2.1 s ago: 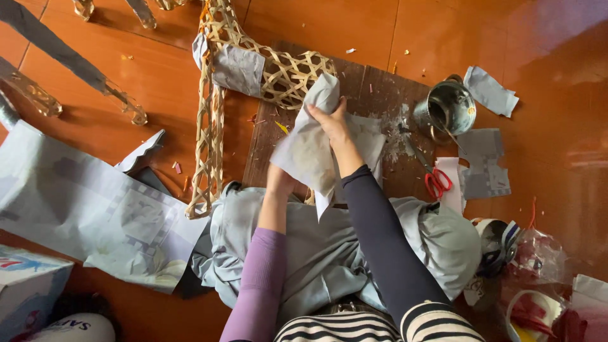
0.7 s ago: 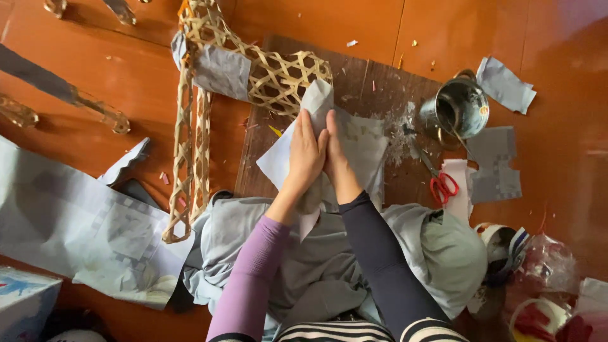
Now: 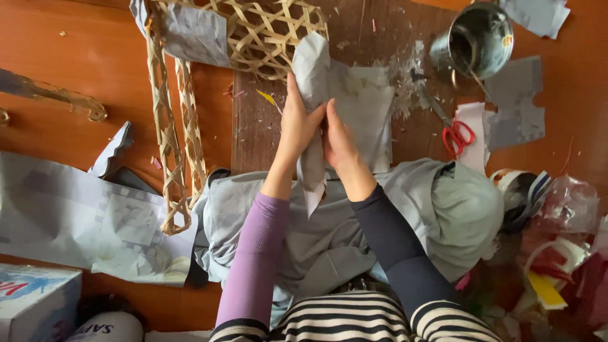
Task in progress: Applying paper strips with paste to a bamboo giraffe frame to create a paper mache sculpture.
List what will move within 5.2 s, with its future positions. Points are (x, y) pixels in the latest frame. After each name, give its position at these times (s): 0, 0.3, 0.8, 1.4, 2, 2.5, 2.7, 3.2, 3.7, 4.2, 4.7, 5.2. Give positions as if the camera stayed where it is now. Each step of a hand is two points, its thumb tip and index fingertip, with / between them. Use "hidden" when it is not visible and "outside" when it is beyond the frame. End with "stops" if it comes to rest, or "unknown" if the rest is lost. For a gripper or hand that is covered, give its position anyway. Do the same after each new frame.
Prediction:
woven bamboo giraffe frame: (236, 40) (236, 40) (238, 46) (235, 51) (235, 56) (231, 53) (231, 48) (217, 9) (229, 30) outside outside (228, 16)
grey paper sheet: (312, 119) (312, 120) (312, 124) (311, 130) (310, 133) (308, 133) (305, 128) (295, 96) (305, 117) (296, 90) (285, 55) (320, 123)
left hand: (325, 106)/(287, 72) (321, 102)/(311, 83) (318, 106)/(315, 93) (317, 112)/(312, 98) (316, 115)/(311, 99) (316, 111)/(310, 96) (310, 103)/(296, 85) (290, 114)/(312, 118) (297, 129)/(318, 133) (320, 141)/(317, 131) (304, 119)/(283, 99) (175, 193)/(147, 185)
right hand: (335, 102)/(312, 101) (334, 127)/(322, 114) (325, 140)/(309, 136) (356, 137)/(350, 136) (353, 133)/(351, 130) (334, 138)/(319, 138) (313, 131)/(310, 142) (288, 105)/(298, 74) (314, 103)/(312, 80) (281, 82)/(315, 42) (277, 66)/(312, 17) (324, 142)/(323, 119)

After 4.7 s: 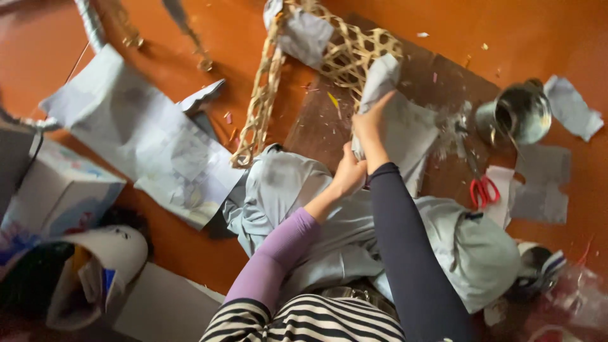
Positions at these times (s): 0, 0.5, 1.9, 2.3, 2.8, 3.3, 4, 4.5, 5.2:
woven bamboo giraffe frame: (331, 48) (352, 61) (389, 24) stops
grey paper sheet: (371, 106) (384, 135) (425, 79) stops
grey paper sheet: (407, 135) (407, 135) (436, 131) (440, 143) (366, 186) (382, 183) (377, 191) (362, 170) (366, 161)
thin paste brush: (520, 178) (520, 178) (520, 178) (520, 178) (520, 178) (520, 178) (520, 178) (532, 165) (495, 179)
left hand: (368, 158)/(354, 140) (261, 171)/(250, 155) (354, 169)/(354, 166) (354, 174)/(356, 172) (342, 157)/(354, 162) (346, 163)/(351, 164) (351, 193)/(352, 192) (347, 195)/(348, 165) (344, 180)/(334, 151)
right hand: (358, 115)/(397, 88) (381, 179)/(383, 164) (425, 156)/(460, 158) (445, 172)/(447, 171) (393, 222)/(394, 210) (413, 206)/(411, 200) (404, 201)/(401, 200) (516, 176)/(519, 172) (487, 204)/(478, 202)

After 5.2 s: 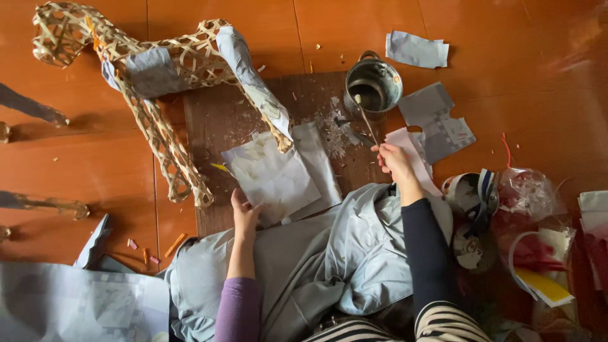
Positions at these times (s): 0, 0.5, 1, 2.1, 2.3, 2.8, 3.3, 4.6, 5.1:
woven bamboo giraffe frame: (179, 65) (179, 65) (179, 65) (179, 65) (179, 65) (179, 65) (179, 65) (150, 86) (180, 100)
grey paper sheet: (252, 82) (252, 82) (252, 82) (252, 82) (252, 82) (252, 82) (252, 82) (233, 100) (267, 87)
grey paper sheet: (272, 177) (267, 174) (263, 170) (277, 170) (277, 170) (277, 170) (277, 170) (267, 207) (261, 261)
thin paste brush: (368, 123) (347, 144) (251, 163) (286, 225) (299, 182) (242, 183) (306, 189) hidden hidden
left hand: (263, 205)/(240, 187) (259, 199)/(258, 196) (256, 204)/(256, 198) (249, 202)/(257, 200) (251, 203)/(258, 203) (248, 200)/(254, 199) (254, 201)/(259, 200) (145, 198)/(159, 187) (240, 192)/(234, 179)
right hand: (380, 145)/(374, 147) (357, 166)/(350, 164) (282, 181)/(268, 167) (319, 240)/(308, 225) (322, 202)/(314, 188) (275, 199)/(259, 186) (328, 202)/(322, 192) (279, 218)/(263, 217) (280, 259)/(269, 263)

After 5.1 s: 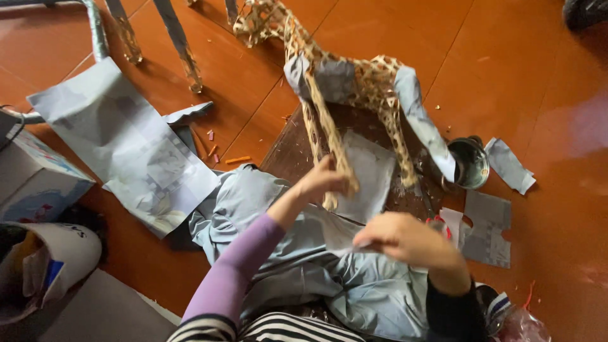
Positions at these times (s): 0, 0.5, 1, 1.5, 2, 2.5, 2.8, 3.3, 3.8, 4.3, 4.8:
woven bamboo giraffe frame: (353, 82) (357, 109) (361, 128) (356, 127) (353, 127) (353, 117) (352, 116) (340, 121) stops
grey paper sheet: (423, 122) (414, 148) (399, 152) (401, 144) (429, 148) (451, 154) (446, 151) (428, 134) (417, 131) (417, 130) (418, 149)
grey paper sheet: (340, 233) (333, 181) (323, 163) (317, 165) (306, 164) (307, 144) (309, 151) (301, 163) (302, 160) (303, 162) (308, 159)
left hand: (348, 174)/(346, 162) (302, 144)/(304, 141) (315, 131)/(313, 109) (313, 126)/(315, 108) (315, 124)/(304, 102) (323, 130)/(311, 109) (316, 128)/(301, 111) (308, 131)/(292, 114) (305, 132)/(289, 114) stops
right hand: (370, 242)/(359, 238) (313, 125)/(320, 125) (315, 103)/(325, 105) (304, 149)/(318, 132) (307, 151)/(309, 146) (312, 142)/(317, 131) (332, 168)/(325, 172) (334, 166)/(326, 162) (339, 185)/(318, 185) (341, 174)/(317, 171) (328, 157)/(317, 152)

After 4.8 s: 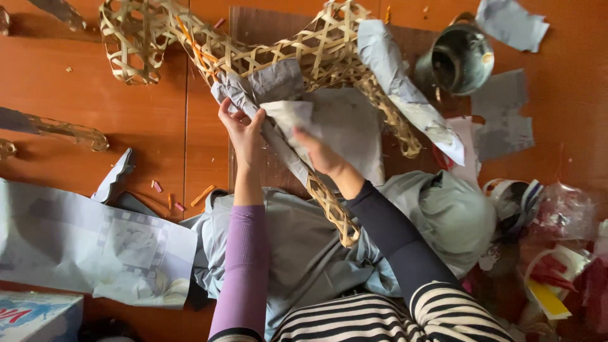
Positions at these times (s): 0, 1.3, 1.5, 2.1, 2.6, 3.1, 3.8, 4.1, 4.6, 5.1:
woven bamboo giraffe frame: (296, 61) (296, 37) (295, 37) (310, 42) (321, 55) (317, 22) outside outside (225, 5) outside
grey paper sheet: (410, 97) (383, 62) (384, 64) (397, 71) (400, 87) (408, 46) (304, 78) (253, 94) (160, 123) (154, 99)
grey paper sheet: (277, 128) (251, 96) (249, 96) (261, 112) (260, 116) (245, 65) (320, 34) (342, 55) (292, 72) (282, 49)
left hand: (261, 110)/(230, 96) (273, 142)/(292, 136) (258, 142)/(261, 140) (258, 108)/(266, 104) (263, 106)/(271, 106) (267, 127)/(248, 115) (273, 203)/(277, 155) (275, 167)/(277, 142) (270, 97)/(269, 99) (249, 123)/(262, 121)
right hand: (298, 127)/(283, 123) (264, 124)/(268, 109) (269, 129)/(275, 99) (292, 184)/(305, 146) (296, 198)/(309, 159) (315, 179)/(312, 119) (333, 157)/(328, 139) (316, 157)/(326, 135) stops

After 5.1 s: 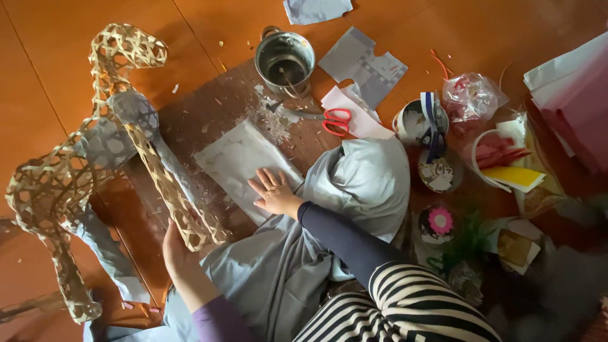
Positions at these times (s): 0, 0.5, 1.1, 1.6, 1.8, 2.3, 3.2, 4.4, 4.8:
woven bamboo giraffe frame: (81, 157) (85, 155) (87, 157) (91, 158) (96, 167) stops
grey paper sheet: (106, 249) (111, 250) (114, 254) (117, 255) (123, 257) stops
grey paper sheet: (247, 169) (247, 169) (247, 169) (247, 169) (233, 167) (233, 163) (240, 166) (251, 174) (251, 174)
thin paste brush: (288, 82) (288, 82) (288, 82) (288, 82) (288, 82) (268, 74) (280, 89) (237, 203) (267, 220)
left hand: (170, 217)/(184, 208) (175, 216)/(186, 208) (182, 217)/(190, 211) (186, 217)/(202, 209) (229, 204)/(235, 203) (240, 198)/(238, 205) (235, 195)/(233, 197) (255, 207)/(257, 207) (248, 206)/(253, 208)
right hand: (255, 204)/(249, 180) (256, 204)/(251, 179) (255, 203)/(250, 179) (253, 203)/(247, 182) (257, 195)/(247, 183) (259, 117)/(256, 108) (304, 104)/(296, 104) (273, 217)/(257, 207) (301, 226)/(289, 219)

